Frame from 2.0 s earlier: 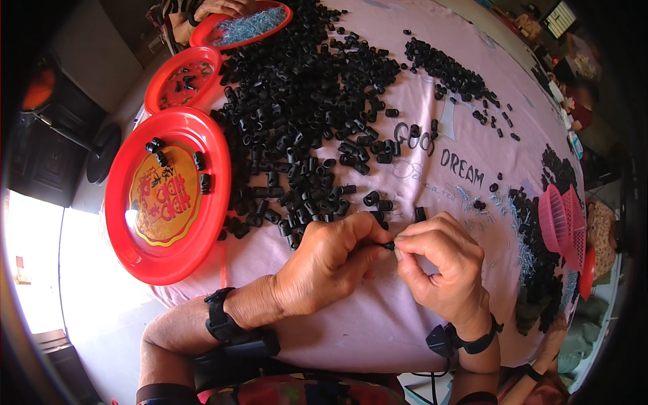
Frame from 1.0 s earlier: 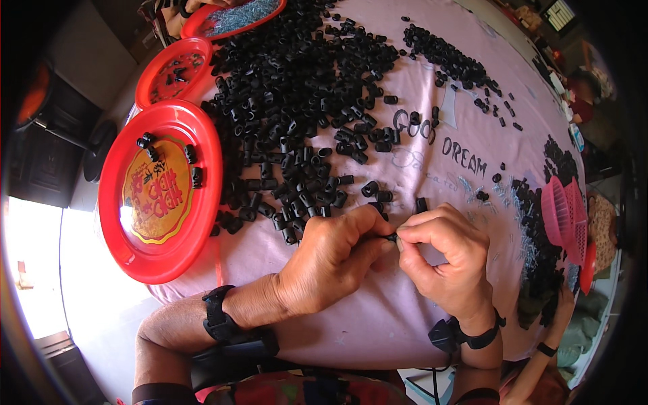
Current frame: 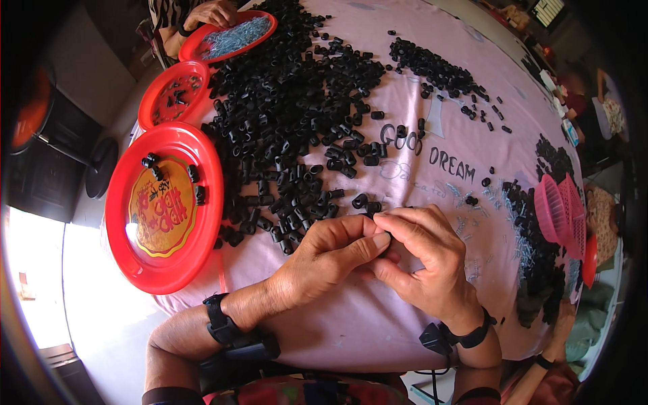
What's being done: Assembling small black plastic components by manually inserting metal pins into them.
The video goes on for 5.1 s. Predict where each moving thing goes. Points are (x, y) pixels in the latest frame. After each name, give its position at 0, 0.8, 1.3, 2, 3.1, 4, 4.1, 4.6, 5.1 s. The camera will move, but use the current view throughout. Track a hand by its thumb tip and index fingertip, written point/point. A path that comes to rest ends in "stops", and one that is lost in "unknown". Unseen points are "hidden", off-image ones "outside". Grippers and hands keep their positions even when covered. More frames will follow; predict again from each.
small black plastic component: (383, 234) (391, 241) (376, 240) hidden (132, 178) stops
heap of black plastic parts: (296, 192) (296, 192) (296, 192) (296, 192) (351, 212) (356, 211) (356, 210) (348, 200) (336, 211)
left hand: (383, 235)/(395, 241) (381, 239)/(397, 252) (380, 256)/(372, 242) (241, 183)/(250, 187) (371, 257)/(372, 200) (358, 252)/(356, 190) (368, 257)/(377, 198) (355, 269)/(380, 223) (320, 271)/(334, 222)
right hand: (377, 257)/(382, 216) (386, 246)/(388, 217) (381, 251)/(381, 219) (415, 232)/(419, 220) (396, 236)/(392, 219) (420, 225)/(419, 216) (425, 223)/(423, 214) (448, 216)/(449, 213) (437, 234)/(438, 227)

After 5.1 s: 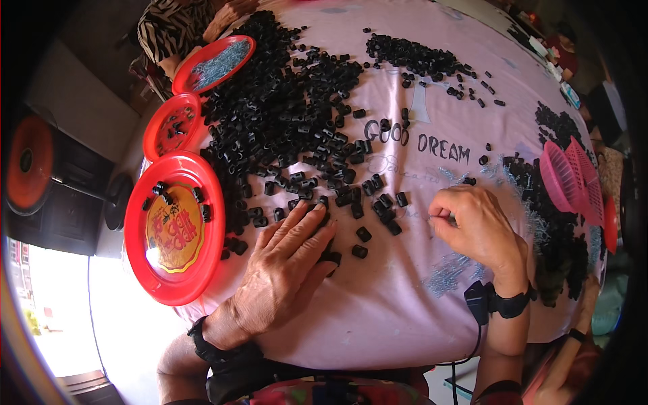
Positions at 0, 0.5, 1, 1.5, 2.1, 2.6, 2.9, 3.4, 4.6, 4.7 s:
heap of black plastic parts: (329, 213) (330, 222) (348, 216) (336, 236) (351, 204) (340, 227) (336, 233) (320, 207) (315, 170) (317, 168)
left hand: (322, 272)/(328, 223) (333, 205)/(316, 152) (363, 261)/(363, 206) (312, 196)/(296, 146) (375, 214)/(360, 162) (353, 295)/(367, 238) (355, 305)/(382, 262) (332, 248)/(326, 190) (345, 114)/(324, 85) (346, 114)/(326, 85)
right hand: (438, 221)/(438, 214) (412, 225)/(410, 217) (408, 225)/(409, 220) (404, 227)/(407, 222) (406, 228)/(408, 222) (406, 227)/(408, 221) (408, 227)/(410, 221) (409, 225)/(410, 218) (410, 201)/(409, 201) (409, 201)/(409, 201)

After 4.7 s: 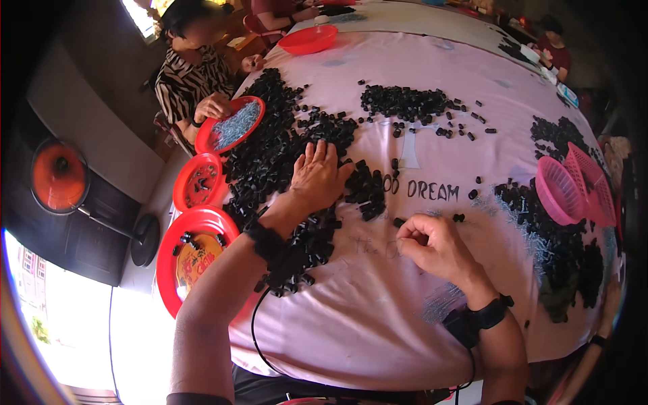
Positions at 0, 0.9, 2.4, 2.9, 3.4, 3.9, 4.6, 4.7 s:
heap of black plastic parts: (324, 218) (356, 241) (356, 241) (356, 241) (356, 241) (356, 241) (344, 231) (346, 232)
batch of black plastic caps: (405, 103) (416, 106) (366, 247) (366, 247) (366, 247) (366, 247) hidden hidden
handful of black plastic parts: hidden hidden (267, 330) (267, 330) (267, 330) (285, 315) (309, 246) (309, 244)
left hand: (349, 168)/(331, 142) (414, 99)/(384, 82) (380, 202)/(380, 170) (219, 4)/(276, 7) (263, 330)/(247, 304) (294, 326)/(281, 294) (310, 261)/(301, 247) (314, 254)/(304, 240)
right hand: (404, 242)/(405, 241) (452, 207)/(453, 205) (441, 205)/(441, 204) (427, 219)/(427, 218) (373, 310)/(375, 304) (358, 336)/(358, 329) (363, 286)/(362, 279) (365, 281)/(364, 274)

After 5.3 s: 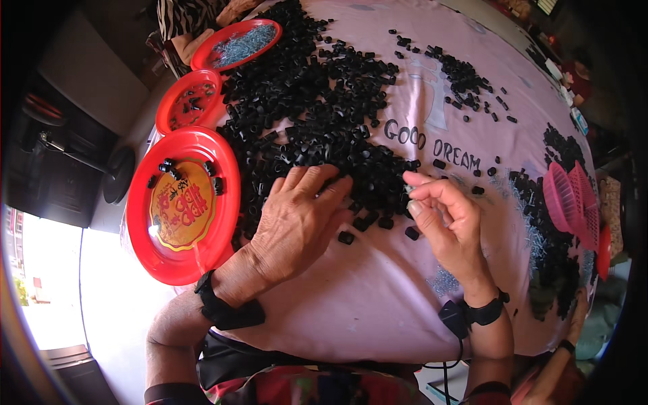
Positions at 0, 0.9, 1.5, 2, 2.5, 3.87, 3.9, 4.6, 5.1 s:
small black plastic component: hidden hidden (366, 212) (377, 228) (378, 231) (355, 217) stops
small metal pin: (409, 189) (406, 190) (393, 220) (385, 227) hidden hidden hidden hidden hidden
left hand: (339, 214)/(348, 183) (325, 268)/(345, 230) (366, 223)/(368, 205) (371, 238)/(377, 218) (373, 242)/(375, 223) (351, 222)/(358, 216) (351, 223)/(358, 217) (352, 228)/(357, 215) (350, 222)/(356, 215)
right hand: (413, 206)/(413, 195) (409, 207)/(408, 195) (398, 225)/(397, 216) (392, 232)/(390, 220) (392, 231)/(382, 217) (374, 217)/(374, 208) (372, 219)/(372, 210) (370, 220)/(361, 208) (370, 223)/(361, 209)

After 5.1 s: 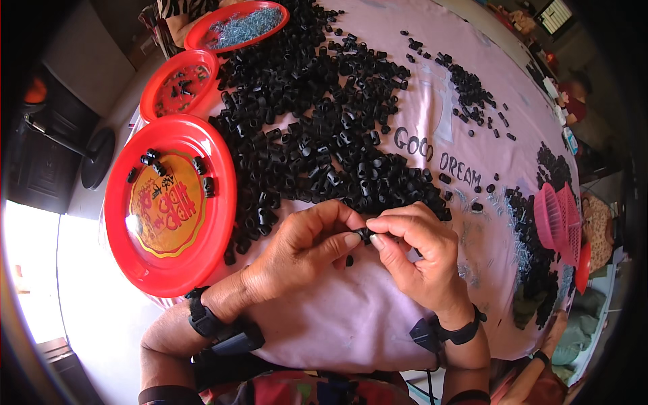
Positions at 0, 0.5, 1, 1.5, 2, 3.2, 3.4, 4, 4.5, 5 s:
small black plastic component: (364, 235) (365, 237) (365, 240) (368, 232) (380, 234) (372, 241) stops
left hand: (357, 236)/(361, 228) (362, 240)/(367, 230) (359, 247)/(359, 234) (356, 241)/(354, 233) (369, 227)/(369, 235) (361, 232)/(369, 245) stops
right hand: (378, 239)/(372, 225) (381, 238)/(376, 224) (377, 239)/(378, 232) (375, 235)/(374, 224) (367, 247)/(372, 211) (363, 247)/(373, 214) (359, 250)/(371, 217) (359, 248)/(370, 220) (361, 249)/(371, 216) (360, 249)/(367, 222)

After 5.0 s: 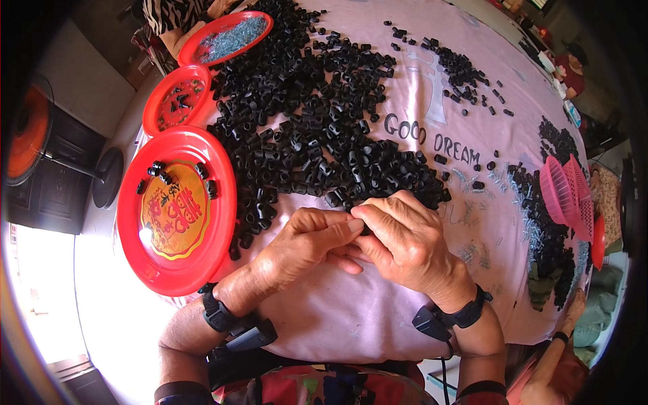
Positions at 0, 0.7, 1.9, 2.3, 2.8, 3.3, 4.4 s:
small black plastic component: (364, 227) (365, 223) (159, 209) stops
left hand: (355, 219)/(371, 234) (355, 218)/(365, 229) (354, 241)/(367, 216) (412, 276)/(441, 258) (438, 275)/(465, 250) (390, 234)/(417, 213) (356, 224)/(362, 212)
right hand: (359, 236)/(361, 207) (357, 234)/(362, 190) (430, 195)/(427, 190) (458, 181)/(456, 182) (495, 167)/(494, 168) (472, 191)/(471, 193) (429, 261)/(436, 252)

